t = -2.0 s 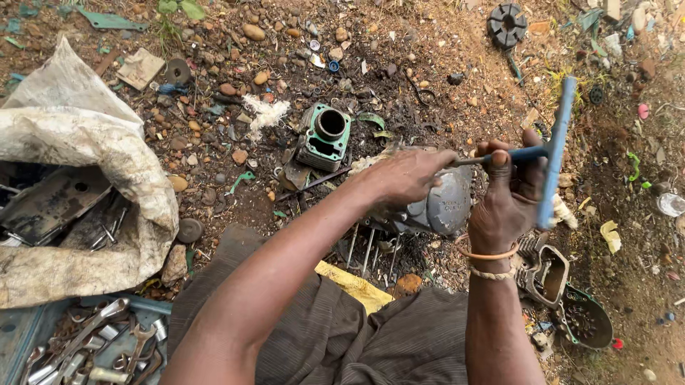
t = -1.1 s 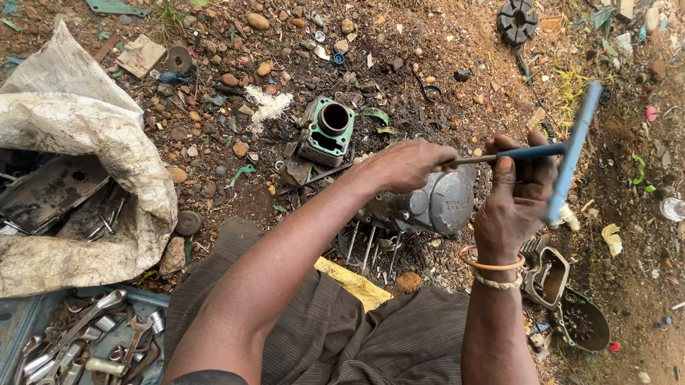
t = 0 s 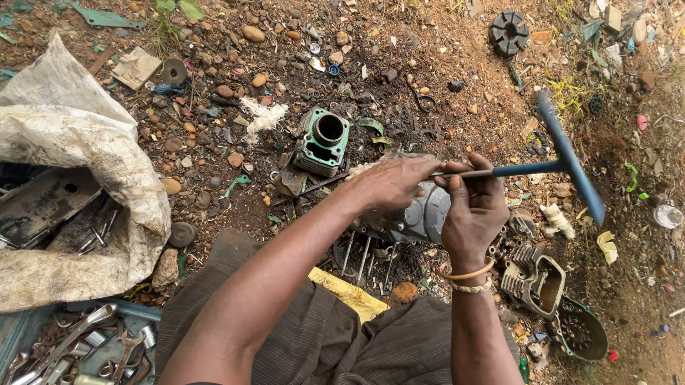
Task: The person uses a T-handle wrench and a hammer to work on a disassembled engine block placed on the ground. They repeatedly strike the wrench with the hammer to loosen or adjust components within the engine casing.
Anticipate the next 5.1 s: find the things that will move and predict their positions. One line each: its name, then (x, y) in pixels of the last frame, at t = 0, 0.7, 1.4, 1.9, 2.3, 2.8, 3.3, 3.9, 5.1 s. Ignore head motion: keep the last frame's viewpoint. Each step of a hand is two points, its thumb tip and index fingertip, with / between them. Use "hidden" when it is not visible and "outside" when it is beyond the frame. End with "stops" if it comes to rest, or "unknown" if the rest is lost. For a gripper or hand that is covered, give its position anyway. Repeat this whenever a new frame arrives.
blue T-handle wrench: (519, 169) (560, 314) (517, 357) (493, 290) (490, 278) (475, 253) (516, 285) (485, 256) (484, 256)
left hand: (435, 192)/(440, 168) (381, 190)/(385, 182) (108, 217)/(77, 197) (167, 300)/(158, 288) (152, 303)/(142, 290) (499, 324)/(511, 291) (535, 281)/(532, 245) (486, 275)/(458, 237) (505, 242)/(488, 223)
right hand: (454, 175)/(472, 154) (555, 287)/(551, 283) (504, 339)/(515, 329) (480, 270)/(489, 272) (477, 258)/(484, 258) (442, 247)/(441, 243) (541, 319)/(550, 299) (526, 330)/(572, 321) outside

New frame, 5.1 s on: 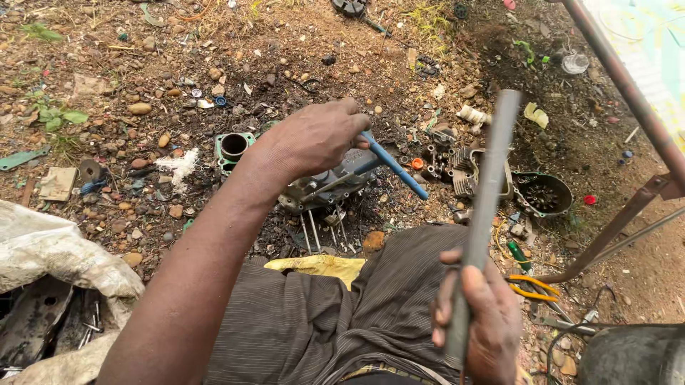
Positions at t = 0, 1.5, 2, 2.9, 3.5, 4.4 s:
blue T-handle wrench: (366, 166) (349, 167) (367, 163) (361, 164) (381, 155) (386, 160)
grey metal pipe: (482, 225) (470, 193) (471, 267) (432, 210) (437, 203) (436, 166)
left hand: (369, 145)/(357, 140) (367, 146)/(349, 144) (359, 149)/(346, 142) (366, 152)/(350, 141) (401, 190)/(348, 165) (407, 177)/(360, 184)
right hand: (471, 275)/(445, 261) (447, 246)/(445, 258) (485, 307)/(491, 299) (446, 242)/(454, 223) (437, 206)/(447, 210) (421, 148)/(440, 161)

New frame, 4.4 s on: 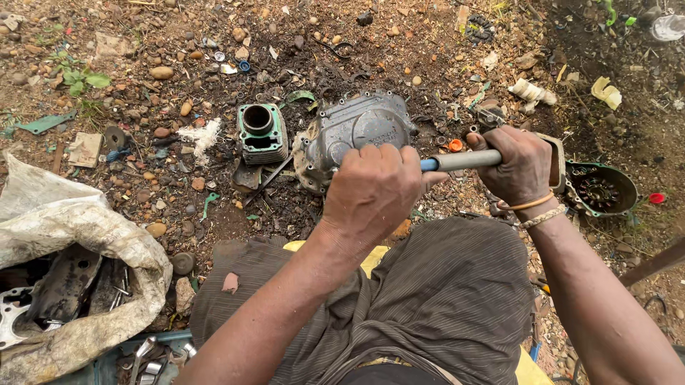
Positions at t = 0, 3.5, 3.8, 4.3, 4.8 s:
blue T-handle wrench: (427, 165) (339, 337) stops
left hand: (448, 178)/(391, 183) (230, 334)/(233, 322) (236, 308)/(248, 294) (406, 264)/(396, 253) (412, 254)/(407, 242)

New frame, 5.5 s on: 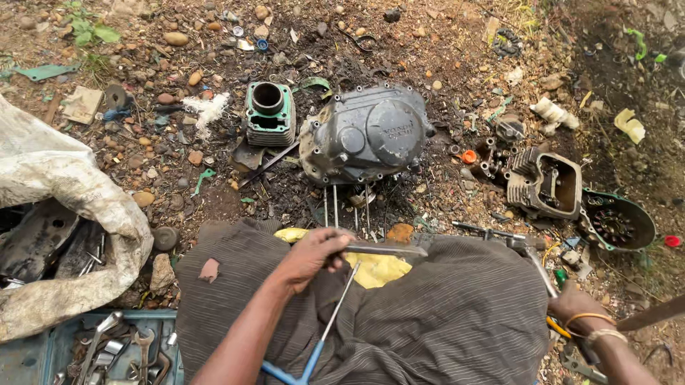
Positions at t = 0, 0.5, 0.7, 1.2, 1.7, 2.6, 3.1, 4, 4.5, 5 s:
flat steel chisel: (375, 248) (317, 177) (319, 180) (319, 178) (336, 205) (320, 191) (317, 189) (320, 191) (307, 194) (324, 191)
steel club hammer: (542, 274) (590, 290) (610, 301) (388, 215) (392, 210) (398, 210) (397, 211) (381, 210) (400, 220) (412, 241)
left hand: (347, 238)/(352, 242) (283, 169)/(292, 175) (302, 180)/(294, 178) (308, 181)/(296, 183) (335, 213)/(318, 206) (312, 206)/(309, 188) (309, 204)/(306, 186) (313, 207)/(311, 189) (299, 208)/(299, 193) (312, 201)/(312, 189)
right hand: (549, 303)/(557, 296) (587, 323)/(586, 318) (565, 326)/(562, 329) (380, 235)/(384, 247) (379, 227)/(385, 238) (383, 234)/(385, 225) (384, 234)/(384, 226) (374, 230)/(379, 238) (387, 240)/(387, 246) (396, 261)/(398, 272)

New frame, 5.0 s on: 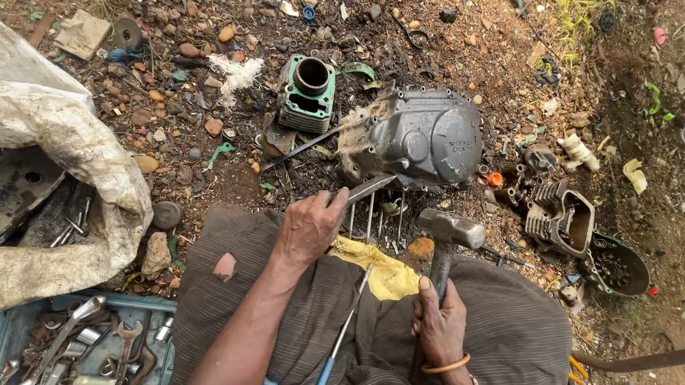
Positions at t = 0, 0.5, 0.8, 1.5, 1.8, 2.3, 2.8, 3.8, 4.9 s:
flat steel chisel: (358, 194) (363, 199) (366, 199) (365, 200) (367, 201) (367, 199) (353, 198) (377, 208) (378, 208)
steel club hammer: (442, 262) (410, 223) (560, 284) (461, 255) (442, 248) (438, 226) (454, 237) (444, 243) (445, 239)
left hand: (343, 202)/(344, 189) (348, 214)/(348, 198) (345, 214)/(347, 198) (345, 212)/(348, 197) (349, 216)/(350, 200) (346, 216)/(348, 198) (339, 213)/(337, 200) (382, 223)/(374, 228) (376, 226)/(366, 228)
right hand: (424, 280)/(421, 291) (399, 240)/(405, 253) (471, 279)/(463, 279) (439, 272)/(437, 283) (423, 266)/(423, 276) (419, 248)/(422, 263) (427, 256)/(429, 268) (427, 263)/(426, 274) (423, 255)/(422, 261)

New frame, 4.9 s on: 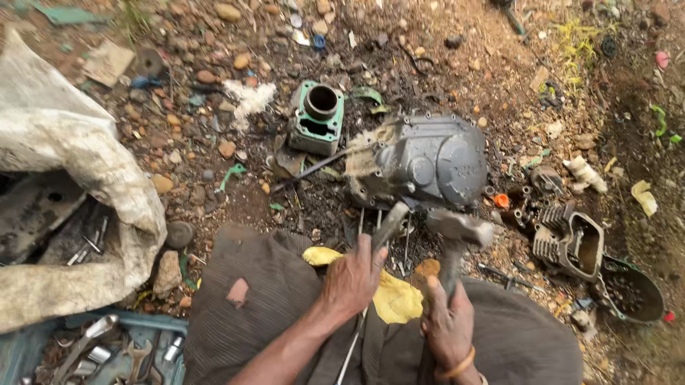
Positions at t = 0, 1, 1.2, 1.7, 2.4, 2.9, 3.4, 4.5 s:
steel club hammer: (452, 262) (466, 253) (594, 324) (447, 281) (425, 244) (432, 254) (452, 280) (457, 276)
right hand: (430, 279)/(428, 284) (446, 274)/(448, 283) (489, 297)/(483, 296) (433, 301)/(430, 311) (418, 266)/(423, 276) (421, 275)/(424, 286) (437, 299)/(435, 309) (440, 296)/(440, 308)

